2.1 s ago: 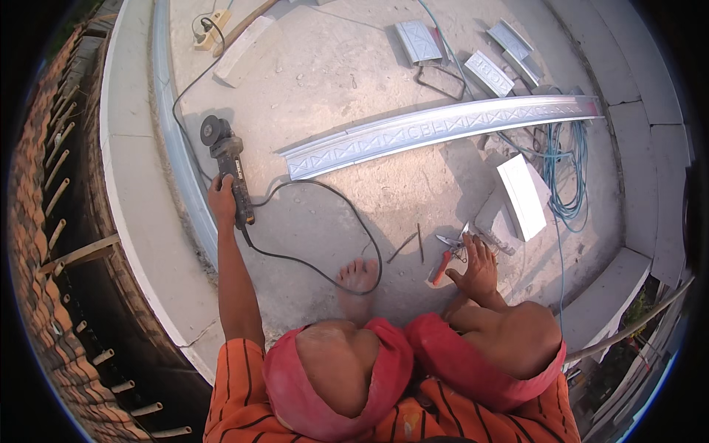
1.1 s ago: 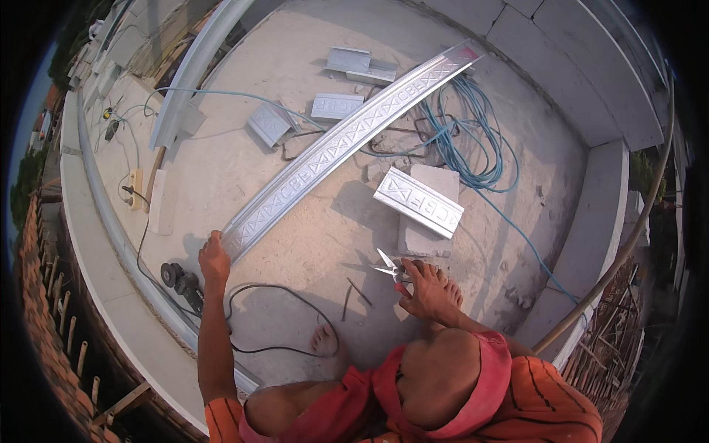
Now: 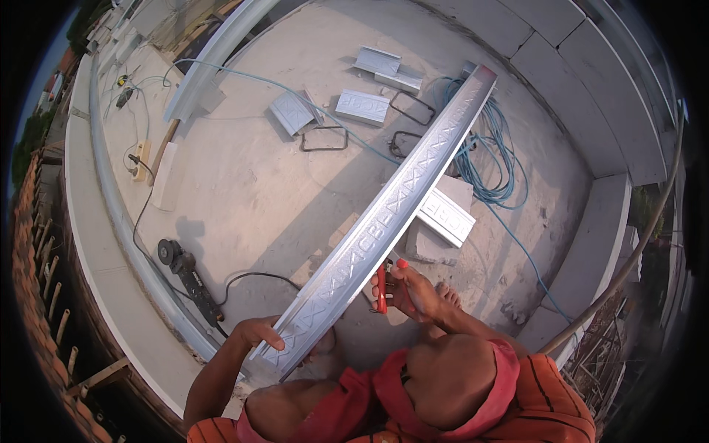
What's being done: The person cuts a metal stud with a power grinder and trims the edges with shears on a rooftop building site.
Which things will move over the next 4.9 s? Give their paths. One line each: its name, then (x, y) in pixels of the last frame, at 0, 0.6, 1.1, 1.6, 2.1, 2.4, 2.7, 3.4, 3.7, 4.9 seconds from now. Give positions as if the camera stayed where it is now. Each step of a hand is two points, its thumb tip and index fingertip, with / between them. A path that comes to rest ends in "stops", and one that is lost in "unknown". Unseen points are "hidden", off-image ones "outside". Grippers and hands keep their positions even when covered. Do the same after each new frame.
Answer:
long silver metal stud: (408, 186) (353, 156) (347, 163) (370, 136) (375, 109) (312, 117) (267, 122) (150, 207) stops
red-handled metal shears: (388, 271) (377, 254) (364, 275) (369, 238) (389, 234) (374, 228) (352, 249) (329, 252) (326, 251) (322, 243)
left hand: (277, 347)/(312, 334) (307, 303)/(304, 264) (320, 302)/(310, 263) (335, 314)/(335, 285) (357, 323)/(350, 289) (282, 257)/(308, 210) (303, 240)/(308, 208) (230, 242)/(202, 223) (243, 241)/(212, 226) (234, 246)/(188, 212)
right hand: (392, 272)/(378, 268) (379, 264)/(367, 262) (362, 288)/(366, 294) (344, 243)/(345, 234) (361, 255)/(359, 249) (350, 260)/(348, 248) (332, 272)/(335, 257) (337, 261)/(338, 244) (332, 262)/(336, 246) (333, 251)/(331, 235)

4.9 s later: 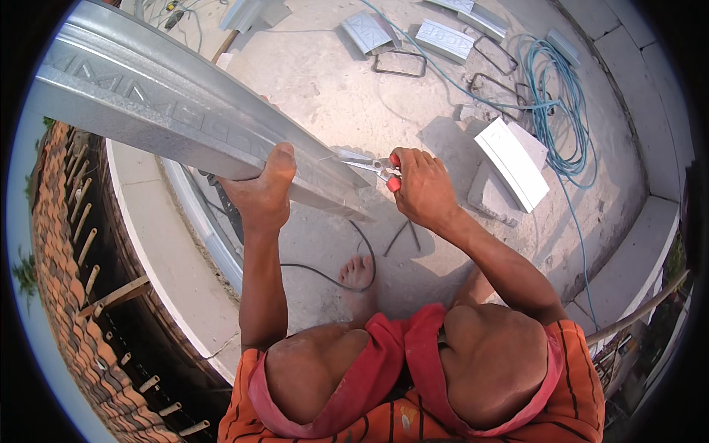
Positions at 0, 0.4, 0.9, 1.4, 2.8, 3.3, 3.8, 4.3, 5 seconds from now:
long silver metal stud: (194, 109) (197, 112) (200, 108) (200, 102) (190, 112) (191, 105) (188, 114) (191, 106) (146, 144)
red-handled metal shears: (383, 169) (377, 170) (381, 183) (383, 183) (379, 195) (380, 180) (378, 183) (379, 189) (413, 174)
left hand: (290, 147)/(239, 105) (300, 147)/(246, 109) (296, 166)/(252, 102) (277, 146)/(251, 94) (268, 173)/(248, 97) (251, 140)/(237, 94) (253, 146)/(239, 99) (264, 150)/(246, 95) (203, 153)/(175, 100)
right hand: (396, 179)/(397, 161) (391, 181)/(393, 162) (384, 196)/(391, 184) (391, 195)/(390, 177) (387, 216)/(384, 201) (389, 193)/(392, 176) (387, 198)/(391, 177) (380, 206)/(386, 192) (408, 192)/(410, 169)

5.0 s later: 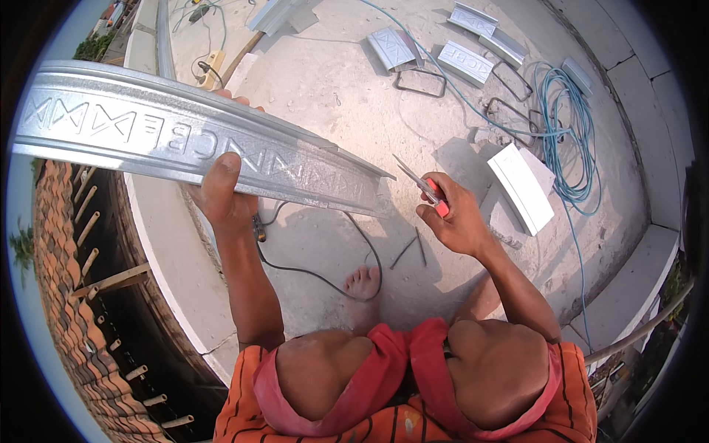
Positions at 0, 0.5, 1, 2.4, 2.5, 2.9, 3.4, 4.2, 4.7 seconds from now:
long silver metal stud: (177, 133) (191, 109) (211, 117) (192, 115) (184, 114) (176, 134) (184, 139) (212, 104) (193, 134)
red-handled metal shears: (429, 192) (385, 215) (390, 219) (411, 140) (411, 148) (384, 200) (380, 220) (385, 176) (373, 220)
left hand: (238, 150)/(210, 94) (231, 140)/(239, 85) (242, 143)/(257, 83) (218, 114)/(209, 113) (210, 121)/(205, 105) (163, 173)/(192, 82) (166, 182)/(198, 83) (232, 109)/(218, 92) (168, 165)/(210, 81)
right hand: (422, 209)/(426, 187) (402, 223)/(391, 202) (409, 222)/(399, 203) (422, 140)/(427, 124) (428, 143)/(431, 127) (404, 202)/(389, 177) (392, 230)/(387, 211) (409, 178)/(405, 162) (392, 214)/(372, 198)

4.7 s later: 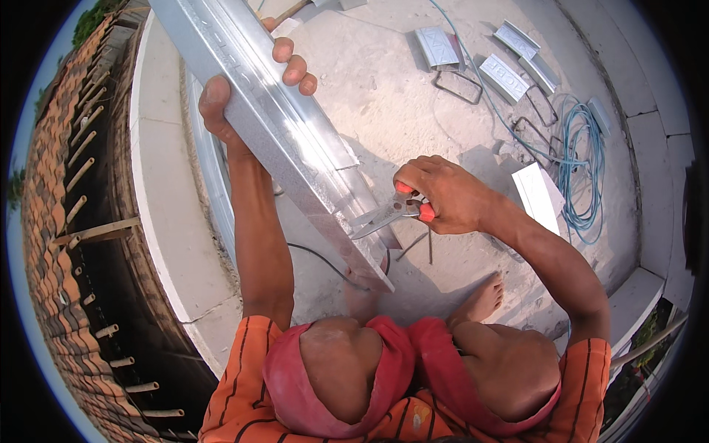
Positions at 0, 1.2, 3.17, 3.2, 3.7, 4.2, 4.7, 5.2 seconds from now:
long silver metal stud: (244, 72) (271, 39) (293, 37) (306, 33) (447, 54) (540, 92) (483, 109) (484, 98)
red-handled metal shears: (403, 207) (424, 153) (417, 205) (418, 206) (427, 221) (427, 230) (421, 182) (455, 182)
left hand: (208, 99)/(274, 22) (295, 52)/(271, 13) (315, 79)/(313, 42) (327, 80)/(324, 41) (453, 82)/(441, 54) (513, 134)/(500, 114) (384, 135)/(378, 126) (405, 157)/(397, 143)
right hand: (423, 206)/(406, 185) (444, 161)/(440, 143) (431, 219)/(420, 192) (429, 221)/(419, 195) (429, 233)/(424, 209) (420, 247)/(422, 237) (407, 211)/(401, 198) (445, 202)/(442, 195)

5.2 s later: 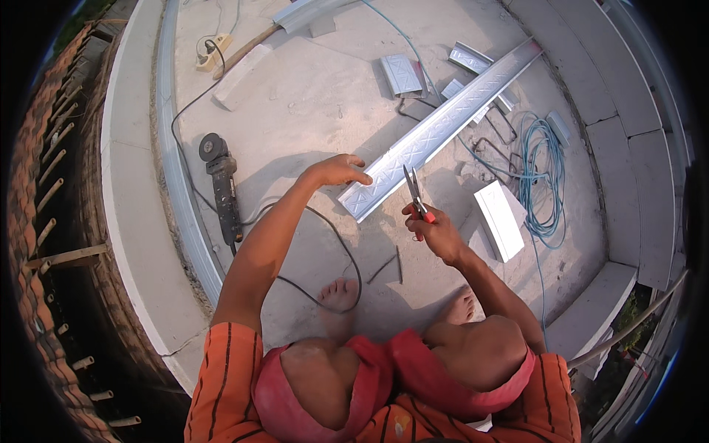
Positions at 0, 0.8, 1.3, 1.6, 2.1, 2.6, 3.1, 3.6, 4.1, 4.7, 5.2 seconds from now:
long silver metal stud: (445, 122) (469, 139) (466, 147) (466, 152) (468, 152) (476, 158) (457, 137) (445, 141) (446, 144) (457, 154) (456, 148)
red-handled metal shears: (420, 205) (444, 222) (439, 234) (440, 242) (439, 242) (454, 254) (455, 257) (434, 227) (435, 226) (451, 239) (437, 242)
left hand: (371, 183)/(362, 169) (395, 216)/(406, 220) (397, 231)/(414, 230) (407, 238)/(413, 233) (406, 220)/(426, 229) (426, 240)/(408, 214) (400, 208)/(407, 206) (379, 214)/(391, 215) (381, 218)/(390, 216) (405, 240)/(382, 209) (405, 225)/(404, 220)
right hand: (411, 225)/(408, 217) (435, 236)/(441, 247) (432, 248)/(439, 259) (431, 253)/(435, 264) (426, 252)/(428, 261) (452, 262)/(460, 260) (444, 269)/(444, 262) (427, 237)/(429, 253) (426, 237)/(434, 251) (454, 250)/(461, 243) (427, 252)/(432, 251)

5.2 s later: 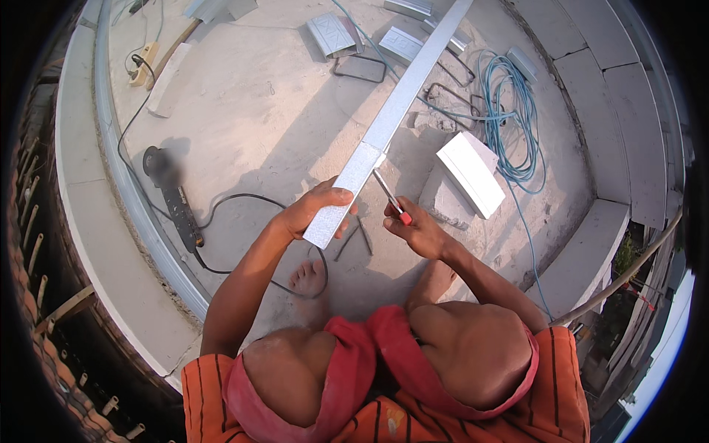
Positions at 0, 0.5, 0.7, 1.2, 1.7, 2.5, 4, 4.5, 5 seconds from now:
long silver metal stud: (399, 100) (399, 102) (397, 101) (400, 108) (409, 102) (397, 98) (410, 95) (391, 89) (382, 108)
red-handled metal shears: (397, 206) (389, 203) (388, 202) (390, 211) (396, 210) (394, 198) (422, 195) (400, 231) (390, 233)
left hand: (350, 196)/(355, 188) (346, 193)/(357, 191) (346, 193)/(356, 191) (357, 201)/(350, 184) (373, 201)/(351, 176) (351, 187)/(353, 177) (371, 199)/(353, 180) (315, 174)/(351, 182) (294, 212)/(342, 220)
right hand: (386, 219)/(393, 217) (373, 219)/(377, 218) (371, 216)/(374, 219) (376, 221)/(386, 227) (380, 225)/(387, 231) (379, 207)/(390, 209) (416, 207)/(428, 203) (382, 225)/(408, 186) (416, 85)/(376, 88)

